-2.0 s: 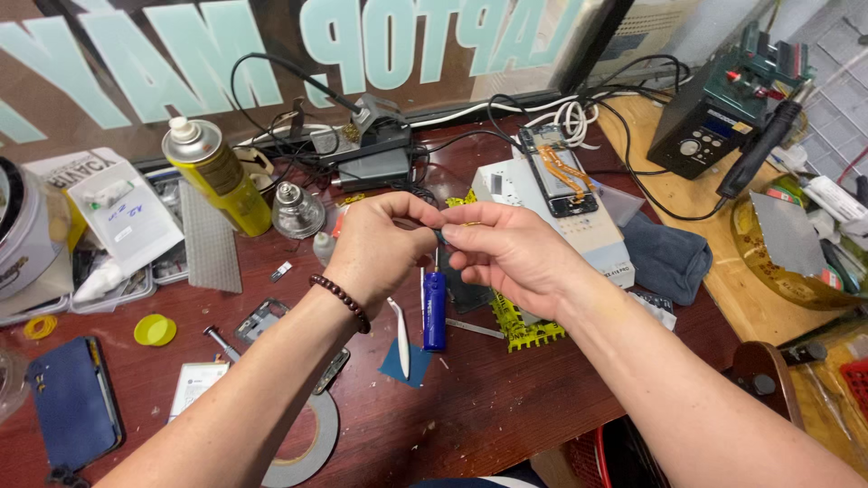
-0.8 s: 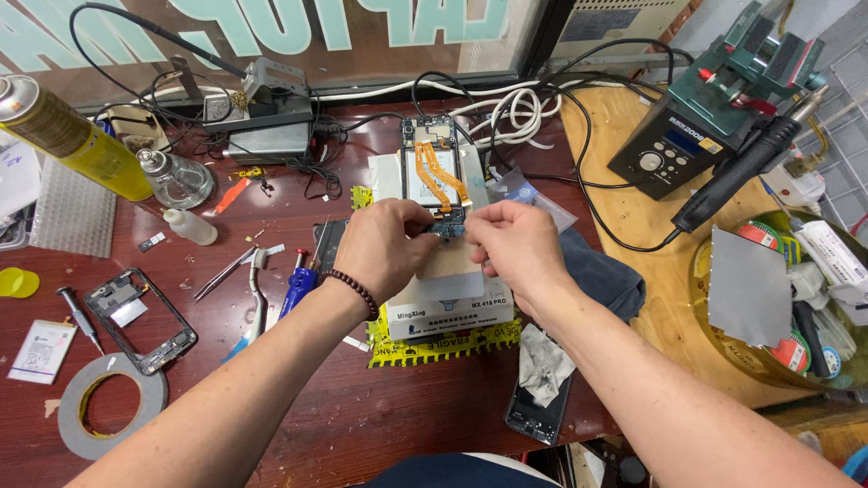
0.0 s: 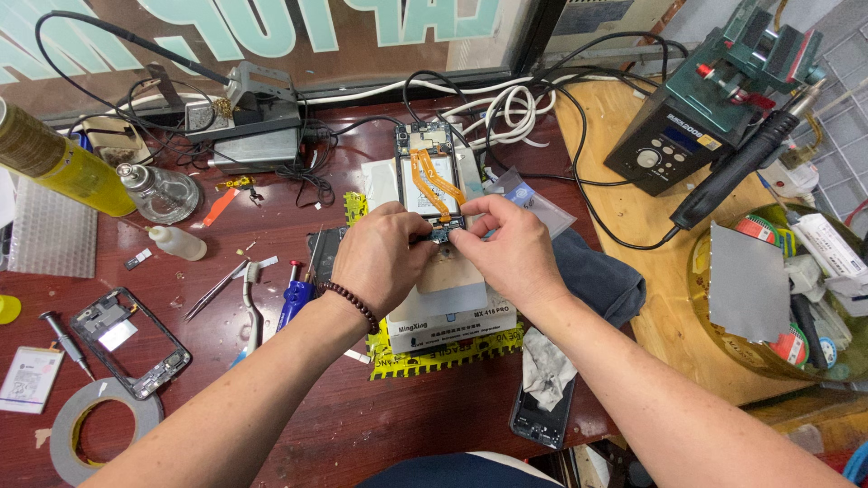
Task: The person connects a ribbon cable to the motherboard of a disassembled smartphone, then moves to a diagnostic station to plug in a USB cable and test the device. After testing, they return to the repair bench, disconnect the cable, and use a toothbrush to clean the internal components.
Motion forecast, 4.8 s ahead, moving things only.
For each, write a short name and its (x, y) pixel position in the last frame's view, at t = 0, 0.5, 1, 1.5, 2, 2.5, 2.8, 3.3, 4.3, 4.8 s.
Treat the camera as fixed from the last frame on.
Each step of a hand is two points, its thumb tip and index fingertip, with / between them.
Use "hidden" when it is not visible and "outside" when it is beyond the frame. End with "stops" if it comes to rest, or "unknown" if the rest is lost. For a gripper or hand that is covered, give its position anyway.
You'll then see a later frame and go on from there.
left hand: (432, 247)/(426, 238) (427, 239)/(421, 237) (431, 248)/(434, 238) (432, 248)/(437, 236) (408, 202)/(401, 192) (445, 197)/(391, 131) (448, 196)/(395, 132) (449, 198)/(394, 133) (455, 207)/(390, 122) (442, 187)/(387, 127)
right hand: (457, 236)/(465, 212) (453, 243)/(458, 224) (484, 206)/(482, 203) (464, 211)/(469, 214) (470, 203)/(468, 211) (457, 216)/(464, 217) (460, 217)/(468, 220) (459, 222)/(467, 220) (454, 163)/(434, 152) (452, 172)/(433, 153)

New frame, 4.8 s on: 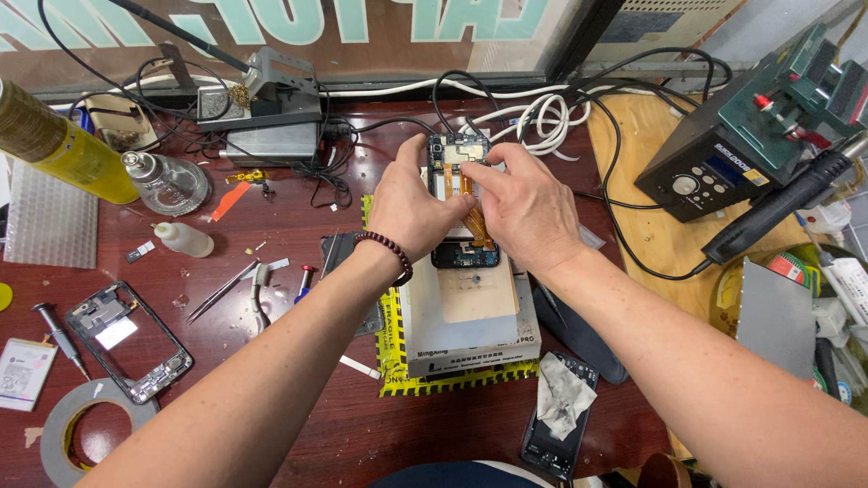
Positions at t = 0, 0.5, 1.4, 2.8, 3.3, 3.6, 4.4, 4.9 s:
small blue circuit board: (475, 255) (475, 255) (475, 255) (475, 255) (475, 255) (481, 250) (471, 285) (473, 287)
disassembled smartphone: (462, 201) (463, 201) (463, 201) (463, 200) (461, 198) (468, 191) (458, 226) (457, 226)
orange ribbon cable: (471, 206) (469, 207) (470, 205) (470, 203) (470, 203) (475, 195) (464, 227) (465, 228)
left hand: (470, 202)/(416, 133) (470, 213)/(417, 143) (469, 212)/(414, 145) (444, 211)/(415, 192) (450, 225)/(431, 213) (456, 206)/(454, 198) (442, 251)/(420, 243) (454, 219)/(409, 213)
right hand: (484, 189)/(466, 168) (484, 190)/(464, 168) (487, 184)/(469, 164) (491, 181)/(499, 152) (493, 212)/(492, 211) (494, 202)/(491, 209) (504, 176)/(507, 164) (503, 190)/(500, 178)

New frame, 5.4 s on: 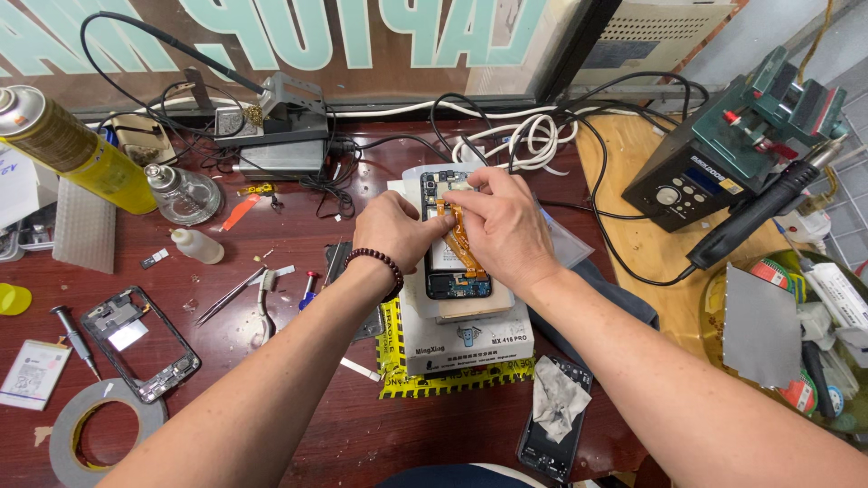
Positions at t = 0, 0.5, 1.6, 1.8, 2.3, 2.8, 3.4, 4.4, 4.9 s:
left hand: (453, 220)/(414, 226) (448, 221)/(414, 221) (448, 226)/(430, 198) (447, 225)/(431, 199) (465, 264)/(428, 198) (466, 268)/(426, 196) (460, 263)/(427, 188) (461, 277)/(408, 199) (436, 243)/(424, 243)
right hand: (467, 210)/(448, 197) (468, 220)/(443, 203) (473, 219)/(468, 206) (470, 216)/(468, 210) (482, 266)/(482, 235) (480, 271)/(481, 242) (473, 270)/(482, 248) (480, 276)/(478, 256) (488, 257)/(484, 237)

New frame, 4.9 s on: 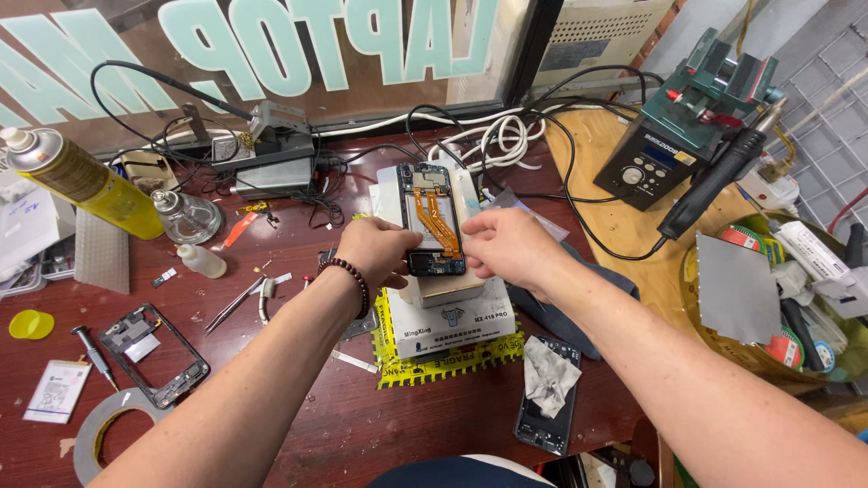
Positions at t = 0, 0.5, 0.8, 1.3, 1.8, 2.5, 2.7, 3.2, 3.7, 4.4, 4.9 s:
small blue circuit board: (445, 264) (377, 263) (186, 342) outside outside outside outside outside outside outside outside
disassembled smartphone: (430, 218) (353, 204) (133, 268) outside outside outside outside outside outside outside outside
orange ribbon cable: (439, 222) (362, 206) (149, 266) outside outside outside outside outside outside outside outside
left hand: (418, 239)/(409, 241) (341, 239)/(343, 238) (127, 307)/(153, 293) outside outside outside outside outside outside outside outside
right hand: (467, 245)/(463, 230) (374, 248)/(367, 242) (192, 320)/(179, 299) outside outside outside outside outside outside outside outside

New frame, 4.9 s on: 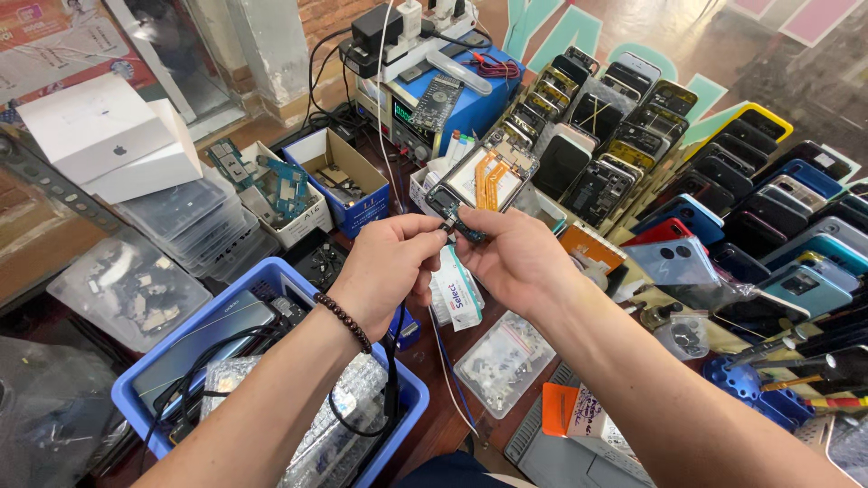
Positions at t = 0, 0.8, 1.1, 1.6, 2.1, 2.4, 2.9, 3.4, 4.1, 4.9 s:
small blue circuit board: (458, 222) (449, 234) hidden hidden hidden hidden hidden hidden (355, 286) (283, 288)
disassembled smartphone: (480, 183) (465, 173) (446, 179) (428, 180) (344, 208) (318, 238) (280, 210) (307, 217) (311, 231) (225, 245)
orange ribbon cable: (491, 183) (470, 179) (439, 185) hidden hidden hidden hidden hidden (324, 235) (240, 244)
black USB cable: (391, 355) (401, 340) (402, 350) (395, 358) (366, 351) (350, 371) (316, 380) (320, 395) (370, 365) (352, 361)
left hand: (441, 236)/(453, 239) (423, 210)/(376, 170) (473, 203)/(435, 156) (444, 205)/(415, 172) (345, 198)/(349, 174) (309, 209)/(318, 211) (289, 217)/(285, 188) (322, 240)/(295, 196) (309, 261)/(322, 260) (227, 263)/(173, 246)
right hand: (470, 207)/(467, 204) (448, 222)/(448, 203) (416, 256)/(419, 230) (431, 267)/(412, 248) (431, 257)/(414, 244) (401, 263)/(387, 254) (357, 268)/(345, 261) (327, 212)/(314, 250) (331, 209)/(312, 224) (289, 264)/(282, 268)

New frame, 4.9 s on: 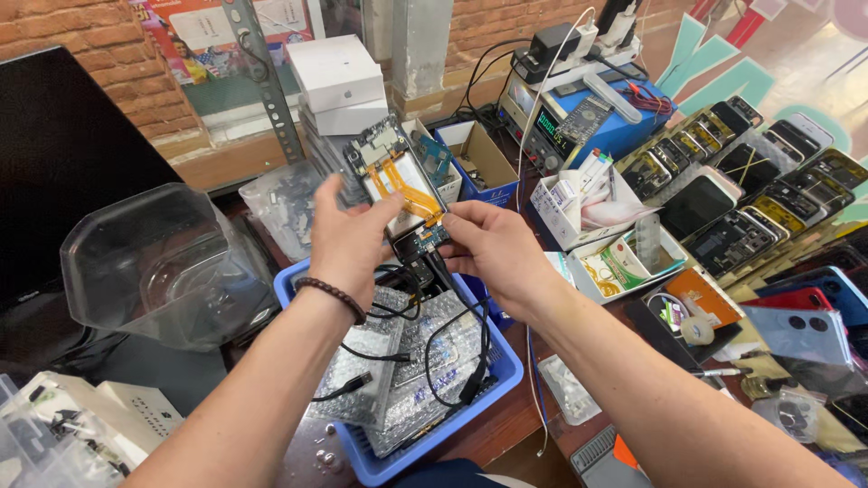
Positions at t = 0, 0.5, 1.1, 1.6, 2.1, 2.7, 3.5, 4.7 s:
disassembled smartphone: (397, 188) (390, 196) (391, 178) (407, 183) (438, 186) (407, 180) stops
black USB cable: (468, 319) (413, 333) (390, 339) (399, 338) (420, 346) (421, 342) stops
left hand: (393, 204)/(353, 180) (362, 168)/(406, 186) (350, 154)/(416, 156) (381, 156)/(420, 164) (448, 209)/(432, 169) (418, 194)/(401, 166) stops
right hand: (446, 217)/(436, 221) (438, 207)/(420, 222) (468, 200)/(447, 217) (476, 198)/(448, 216) (467, 169)/(429, 189) (451, 172)/(412, 205) (460, 183)/(425, 213) (461, 185)/(428, 214)

